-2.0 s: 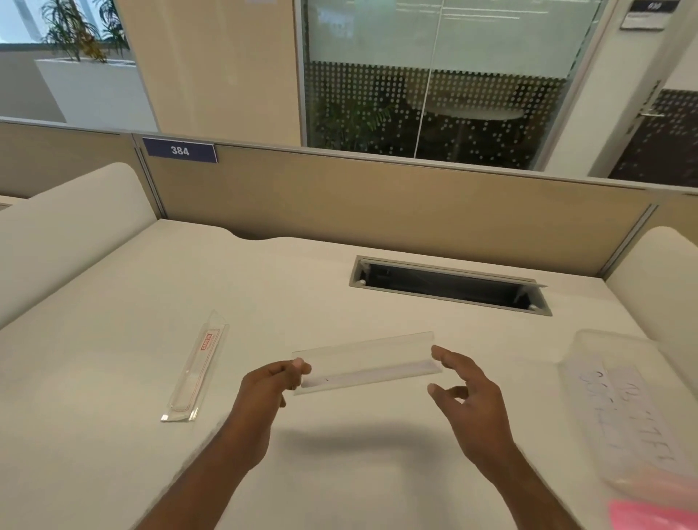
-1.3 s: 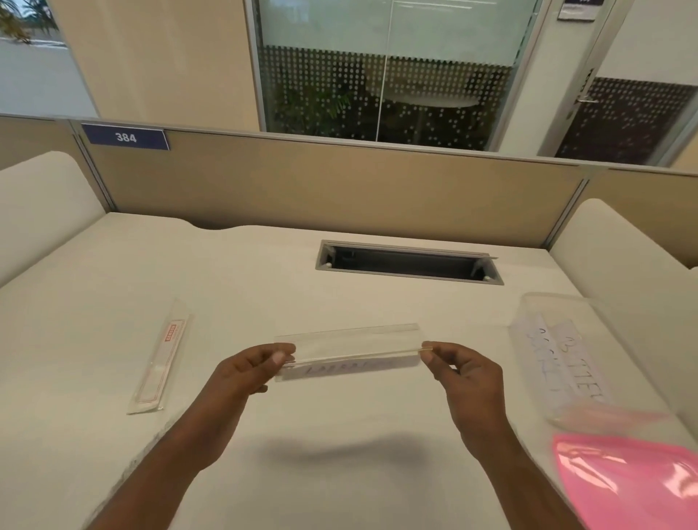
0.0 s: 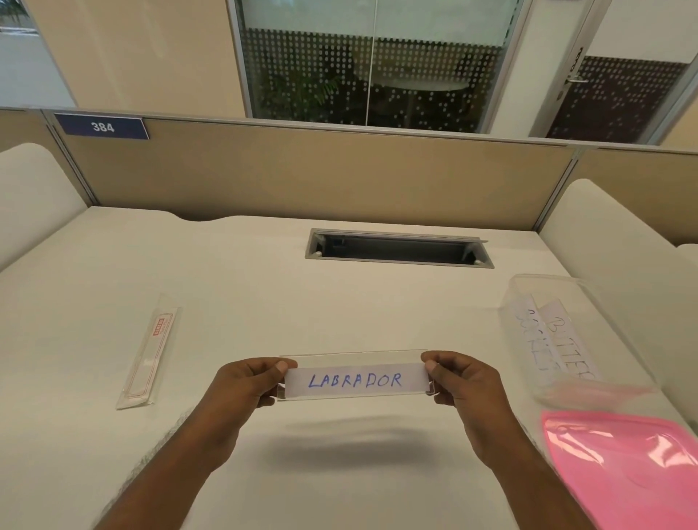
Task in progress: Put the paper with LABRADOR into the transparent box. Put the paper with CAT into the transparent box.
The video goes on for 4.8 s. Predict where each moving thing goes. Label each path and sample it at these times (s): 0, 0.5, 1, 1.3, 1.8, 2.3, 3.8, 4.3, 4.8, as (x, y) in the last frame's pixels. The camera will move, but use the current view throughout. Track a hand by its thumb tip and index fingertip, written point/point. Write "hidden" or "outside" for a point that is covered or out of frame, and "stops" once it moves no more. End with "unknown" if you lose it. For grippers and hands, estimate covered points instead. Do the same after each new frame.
LABRADOR paper in clear holder: (356, 377) (403, 355) (502, 342) (561, 344) (594, 329) (577, 333) (563, 339) stops
CAT paper in clear holder: (149, 355) (149, 355) (149, 355) (149, 355) (149, 355) (149, 355) (149, 355) (149, 355) (166, 336)
left hand: (283, 364)/(297, 366) (331, 337)/(344, 339) (430, 309)/(444, 311) (488, 303)/(503, 306) (490, 303)/(477, 298) (457, 355)/(422, 322) (273, 355)/(254, 320) (150, 374)/(101, 352) (130, 367)/(135, 372)
right hand: (429, 364)/(422, 359) (478, 348)/(472, 340) (557, 315)/(555, 302) (572, 340)/(557, 319) (600, 318)/(593, 307) (588, 323)/(599, 328) (345, 335)/(352, 302) (206, 337)/(213, 302) (177, 326)/(172, 293)

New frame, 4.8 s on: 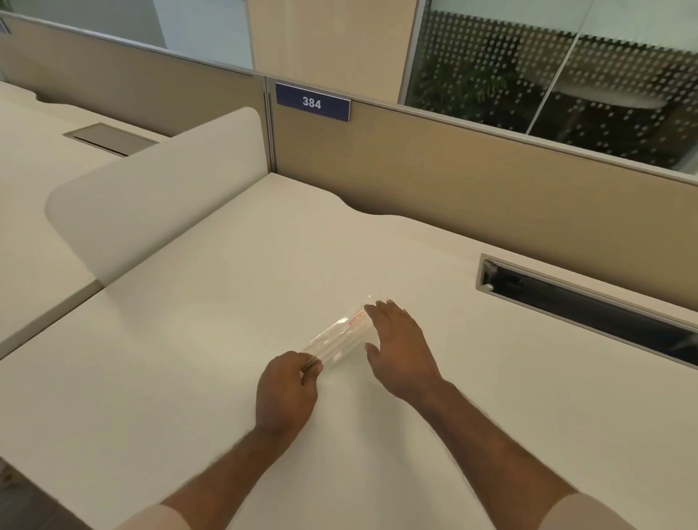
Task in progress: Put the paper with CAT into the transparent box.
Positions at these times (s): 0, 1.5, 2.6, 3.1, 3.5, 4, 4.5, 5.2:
CAT paper in clear holder: (339, 338) (515, 386) (646, 417) (690, 427) outside outside outside outside
left hand: (312, 364)/(315, 370) (462, 392)/(454, 340) (560, 381)/(562, 388) (603, 383)/(603, 391) (622, 372)/(641, 382) (638, 378)/(656, 383) (690, 412)/outside (654, 476)/(602, 410)
right hand: (368, 340)/(367, 302) (592, 401)/(572, 391) outside outside outside outside outside outside

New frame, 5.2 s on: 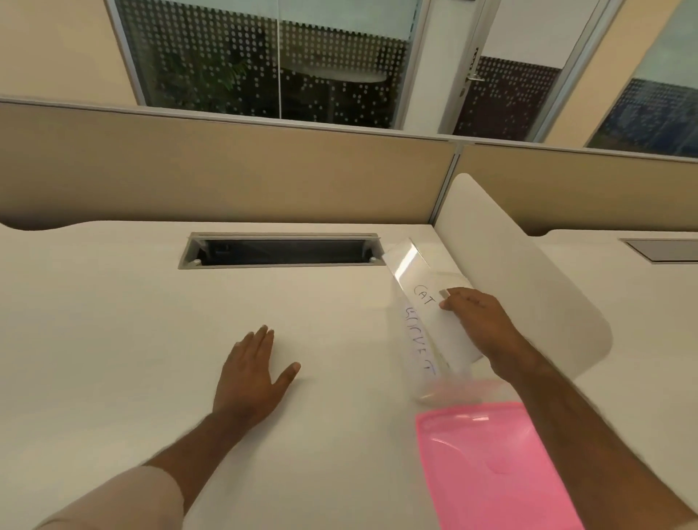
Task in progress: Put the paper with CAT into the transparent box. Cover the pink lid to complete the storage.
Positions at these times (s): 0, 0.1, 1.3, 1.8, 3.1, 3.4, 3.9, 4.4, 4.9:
CAT paper in clear holder: (431, 306) (444, 299) (412, 331) (415, 333) (415, 333) (415, 333) (415, 333) (415, 333) hidden
pink plastic lid: (496, 472) (496, 472) (496, 472) (496, 472) (472, 477) (452, 476) (407, 445) (441, 411) (483, 316)
left hand: (293, 361)/(267, 328) (290, 365)/(262, 332) (292, 365)/(265, 330) (293, 365)/(266, 330) (399, 472)/(395, 441) (329, 514)/(367, 481) (318, 443)/(322, 437) (385, 362)/(382, 362) (415, 321)/(372, 292)
right hand: (441, 300)/(433, 302) (455, 299)/(449, 303) (414, 336)/(429, 331) (495, 346)/(496, 334) (541, 471)/(531, 459) (520, 449)/(523, 473) (512, 419)/(486, 428) (469, 381)/(473, 378) (532, 308)/(524, 318)

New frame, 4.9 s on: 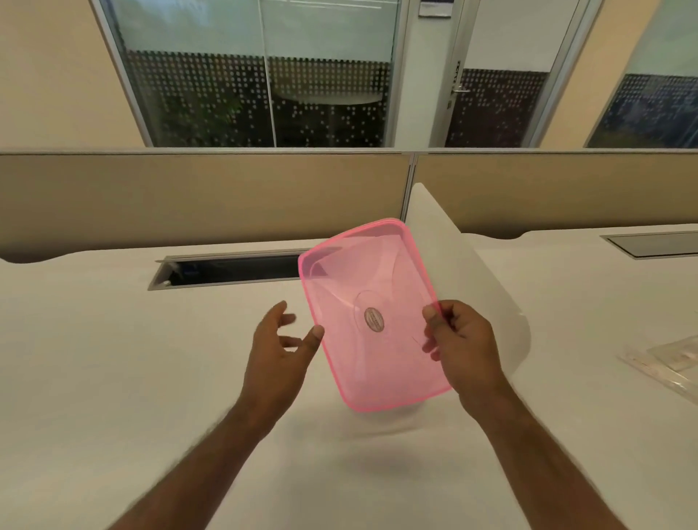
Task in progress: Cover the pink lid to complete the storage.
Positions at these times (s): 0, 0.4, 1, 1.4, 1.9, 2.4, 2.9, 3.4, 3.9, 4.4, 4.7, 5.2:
pink plastic lid: (374, 317) (384, 319) (385, 326) (383, 328) (383, 327) (382, 330) (381, 333) stops
left hand: (317, 325)/(287, 300) (329, 311)/(340, 322) (339, 315)/(331, 320) (339, 314)/(330, 320) (340, 317)/(329, 338) (345, 268)/(336, 283) (346, 271)/(340, 285) (346, 270)/(340, 284) (349, 275)/(334, 284) (344, 274)/(338, 284) (345, 275)/(333, 287) (353, 277)/(333, 285)
right hand: (429, 308)/(423, 318) (425, 313)/(424, 315) (413, 318)/(428, 315) (420, 320)/(430, 324) (428, 317)/(427, 339) (425, 318)/(427, 338) (419, 312)/(425, 324) (395, 262)/(405, 285) (405, 262)/(410, 281) (397, 269)/(403, 287) (408, 271)/(405, 278) (406, 270)/(412, 295)

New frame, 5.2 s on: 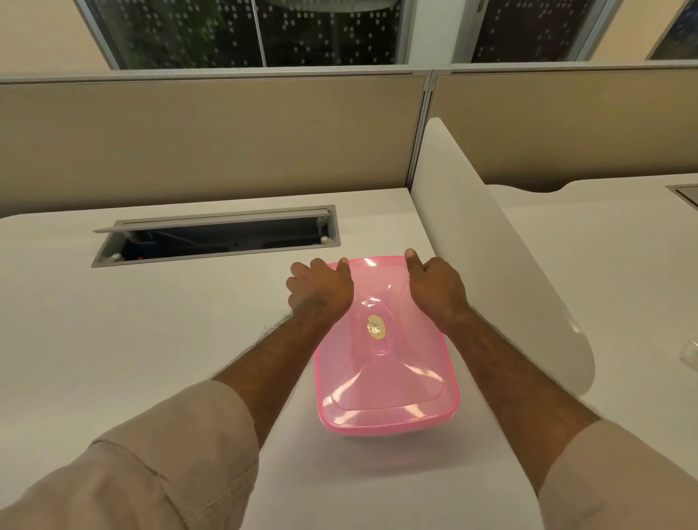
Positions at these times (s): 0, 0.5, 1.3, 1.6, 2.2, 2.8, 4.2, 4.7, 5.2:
left hand: (340, 257)/(316, 265) (342, 260)/(322, 265) (326, 262)/(321, 283) (323, 324)/(317, 361) (315, 334)/(310, 359) (313, 337)/(308, 362) (316, 339)/(313, 362) (323, 271)/(300, 278) (331, 257)/(327, 275)
right hand: (412, 249)/(419, 282) (413, 254)/(423, 280) (415, 256)/(422, 287) (415, 257)/(422, 285) (414, 255)/(425, 280) (441, 330)/(446, 361) (415, 259)/(425, 282) (405, 251)/(414, 278) (405, 253)/(412, 281)

